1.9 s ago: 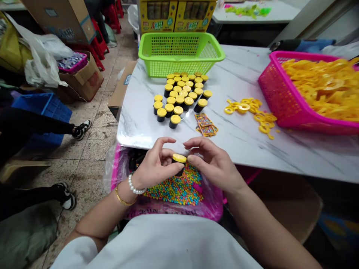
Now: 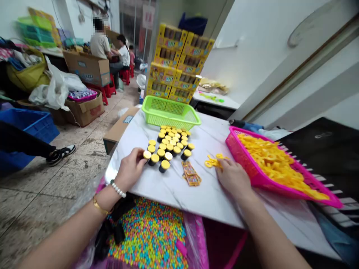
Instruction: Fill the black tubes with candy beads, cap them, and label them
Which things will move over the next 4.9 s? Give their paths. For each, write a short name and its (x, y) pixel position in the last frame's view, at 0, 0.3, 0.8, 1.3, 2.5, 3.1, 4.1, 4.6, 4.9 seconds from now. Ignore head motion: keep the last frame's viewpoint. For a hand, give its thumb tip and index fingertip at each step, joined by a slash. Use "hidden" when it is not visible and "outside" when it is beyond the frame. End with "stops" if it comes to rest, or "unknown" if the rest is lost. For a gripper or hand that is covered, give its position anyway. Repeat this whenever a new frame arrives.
black tube with yellow cap: (146, 156) (142, 161) (151, 145) (151, 148) stops
black tube with yellow cap: (154, 160) (154, 160) (157, 149) stops
black tube with yellow cap: (164, 166) (164, 166) (164, 152) stops
black tube: hidden hidden hidden hidden (153, 230) (168, 215) (163, 181) (162, 181) (159, 182)
yellow flip cap: hidden hidden hidden (211, 164) (212, 218) (193, 216) (168, 180) (167, 177) (161, 182)
left hand: (144, 159)/(145, 152) (144, 166)/(140, 149) (156, 156)/(154, 136) (120, 200)/(123, 198) (154, 237)/(155, 229) (166, 223)/(171, 209) (164, 186)/(164, 178) (164, 187)/(163, 179) (162, 186)/(159, 183)
right hand: (218, 165)/(219, 159) (177, 178)/(190, 156) (157, 159)/(163, 148) (213, 167)/(210, 160) (214, 226)/(211, 216) (199, 218)/(198, 214) (169, 184)/(172, 183) (165, 183)/(167, 170) (163, 185)/(156, 177)

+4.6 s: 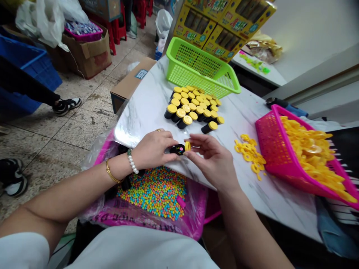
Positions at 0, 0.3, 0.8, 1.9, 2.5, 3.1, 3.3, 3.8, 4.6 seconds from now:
black tube: (177, 149) (175, 150) (175, 150) (176, 149) (178, 151) (179, 149) (178, 152) (196, 125) (198, 128)
yellow flip cap: (187, 146) (180, 151) (180, 151) (180, 146) (181, 149) (183, 147) (182, 150) (200, 122) (203, 125)
left hand: (180, 156)/(178, 148) (177, 155)/(173, 151) (178, 155)/(173, 151) (186, 141)/(181, 157) (185, 149)/(185, 154) (181, 156)/(181, 152) (180, 156)/(177, 152) (155, 171)/(156, 167) (156, 194)/(166, 182)
right hand: (184, 153)/(188, 139) (182, 154)/(175, 144) (182, 154)/(175, 145) (180, 151)/(175, 144) (182, 159)/(184, 140) (181, 144)/(185, 144) (183, 148)/(185, 148) (201, 129)/(208, 121) (241, 175)/(247, 164)

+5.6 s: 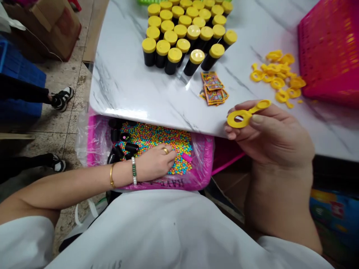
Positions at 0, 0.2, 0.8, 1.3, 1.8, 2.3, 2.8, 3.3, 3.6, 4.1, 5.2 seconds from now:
black tube: (168, 160) (169, 161) (172, 155) (173, 109) (168, 111) (168, 112) (176, 119) (175, 113) (171, 114) stops
yellow flip cap: (239, 119) (252, 122) (250, 123) (186, 110) (172, 106) (174, 108) (175, 111) (175, 103) (170, 107) (172, 108) (172, 105)
left hand: (172, 162)/(169, 163) (170, 164)/(173, 158) (173, 163)/(179, 153) (172, 114)/(173, 107) (172, 114)/(173, 110) (172, 115)/(174, 111) (177, 99)/(175, 119) (177, 92)/(175, 114) (177, 119)/(176, 104) (179, 116)/(176, 114) (174, 116)/(165, 116)
right hand: (243, 118)/(239, 109) (253, 121)/(249, 111) (258, 121)/(250, 113) (186, 103)/(190, 103) (170, 98)/(176, 101) (169, 98)/(176, 101) (169, 97)/(178, 102) (166, 103)/(172, 100) (170, 104)/(170, 98) (185, 93)/(172, 93) (165, 113)/(171, 108)

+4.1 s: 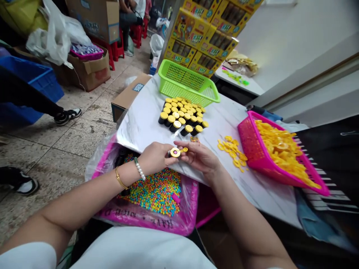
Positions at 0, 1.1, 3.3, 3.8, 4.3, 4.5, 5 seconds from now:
black tube: (171, 154) (172, 155) (170, 132) stops
yellow flip cap: (175, 152) (176, 151) (173, 128) stops
black tube: hidden hidden (160, 191) (167, 178) (175, 163) (172, 149) (167, 151)
yellow flip cap: hidden hidden hidden (215, 167) (200, 167) (180, 157) (173, 151)
left hand: (179, 159)/(176, 157) (174, 158)/(168, 156) (159, 197)/(166, 192) (155, 200)/(156, 202) (172, 169)/(179, 160) (172, 155)/(174, 149) (168, 156)/(174, 153)
right hand: (186, 147)/(177, 143) (172, 155)/(175, 153) unknown

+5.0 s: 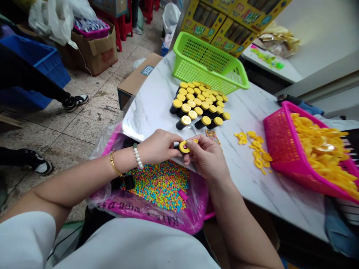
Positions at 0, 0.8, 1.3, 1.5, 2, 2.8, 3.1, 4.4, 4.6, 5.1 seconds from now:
black tube: (177, 146) (184, 150) (184, 150) (185, 152) (184, 153) (182, 144) (184, 137) (196, 118) stops
yellow flip cap: (185, 146) (186, 145) (189, 150) (191, 152) (190, 152) (188, 141) (189, 134) (201, 115) stops
left hand: (178, 151)/(186, 148) (187, 145)/(186, 155) (188, 159)/(184, 153) (190, 159)/(185, 151) (191, 158)/(181, 151) (195, 134)/(186, 142) (195, 141)/(183, 136) (179, 117)/(172, 120) (175, 117)/(170, 119) (132, 162)/(135, 160)
right hand: (186, 140)/(189, 143) (191, 137)/(188, 141) (200, 142)/(189, 144) (198, 146)/(188, 143) (188, 149)/(192, 147) (186, 134)/(183, 134) (197, 134)/(193, 134) (219, 125)/(216, 128) (241, 135)/(245, 133) (259, 141)/(264, 145)

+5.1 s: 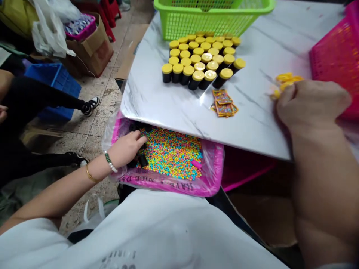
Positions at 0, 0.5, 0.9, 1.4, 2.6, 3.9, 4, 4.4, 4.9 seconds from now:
black tube: hidden hidden (172, 151) (174, 110) (174, 113) stops
yellow flip cap: (279, 93) (293, 106) (246, 124) (193, 109) (180, 110) stops
left hand: (140, 144)/(143, 142) (165, 165)/(164, 166) (169, 156)/(176, 148) (174, 118)/(179, 108) (177, 117)/(180, 115) (183, 116)/(184, 113) (183, 116)/(184, 112) (184, 119)/(181, 114) (184, 118)/(178, 115)
right hand: (290, 83)/(302, 87) (304, 107)/(284, 104) (248, 118)/(242, 123) (190, 109)/(186, 98) (177, 104)/(184, 106) (194, 103)/(183, 104) (187, 104)/(181, 105) (177, 107)/(179, 104) (175, 109)/(178, 105)

